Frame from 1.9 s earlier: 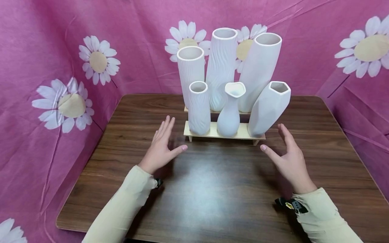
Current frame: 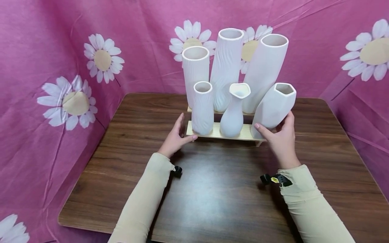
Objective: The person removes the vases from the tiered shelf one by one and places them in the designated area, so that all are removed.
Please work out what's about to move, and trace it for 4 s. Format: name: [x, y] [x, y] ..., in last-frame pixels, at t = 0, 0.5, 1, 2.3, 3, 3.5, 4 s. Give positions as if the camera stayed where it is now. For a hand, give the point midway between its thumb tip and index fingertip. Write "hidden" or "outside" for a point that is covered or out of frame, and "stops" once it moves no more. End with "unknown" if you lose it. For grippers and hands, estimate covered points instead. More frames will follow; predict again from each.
white faceted vase: [273, 111] [273, 112] [273, 112] [276, 112] [290, 109] [297, 108] [302, 109]
right hand: [276, 115] [278, 109] [278, 106] [278, 111] [293, 110] [300, 109] [304, 108]

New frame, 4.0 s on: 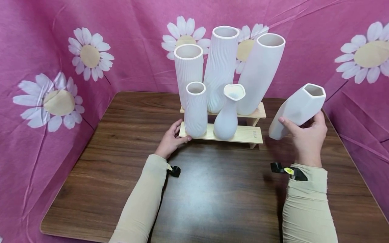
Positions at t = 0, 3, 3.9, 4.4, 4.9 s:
white faceted vase: [297, 111] [311, 115] hidden hidden hidden
right hand: [300, 111] [311, 119] unknown

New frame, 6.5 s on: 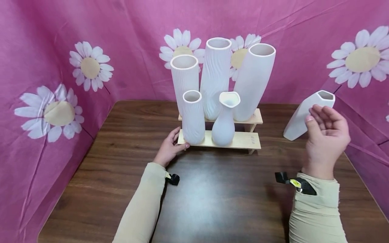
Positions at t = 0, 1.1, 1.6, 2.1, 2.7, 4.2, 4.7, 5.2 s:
right hand: [326, 111] [290, 118] [268, 122] [253, 127] [242, 132] [229, 134] [231, 133] [233, 136]

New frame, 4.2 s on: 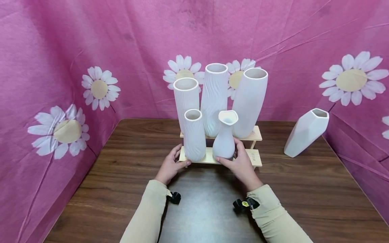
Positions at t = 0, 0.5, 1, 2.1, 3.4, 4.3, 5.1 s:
white bulbous vase with flared lip: [225, 140] [227, 139] [230, 140] [240, 145] [269, 147] [290, 150] [299, 152]
right hand: [230, 148] [231, 148] [233, 151] [243, 154] [273, 155] [293, 159] [302, 160]

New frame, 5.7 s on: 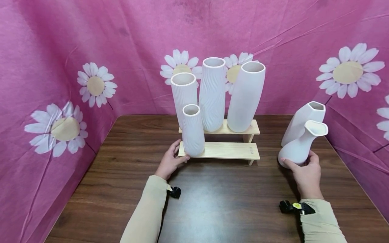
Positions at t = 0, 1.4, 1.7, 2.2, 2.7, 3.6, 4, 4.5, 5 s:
white bulbous vase with flared lip: [300, 147] [309, 145] stops
right hand: [302, 155] [312, 153] [313, 152] [314, 152] [312, 153] [317, 162] [315, 166] [302, 169] [287, 163]

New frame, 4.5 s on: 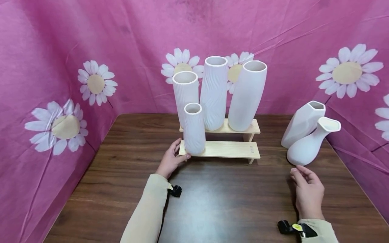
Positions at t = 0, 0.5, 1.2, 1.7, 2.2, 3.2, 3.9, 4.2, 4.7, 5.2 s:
right hand: [302, 167] [287, 162] [265, 153] [255, 149] [244, 147] [222, 146] [211, 145] [207, 143] [202, 142] [200, 142]

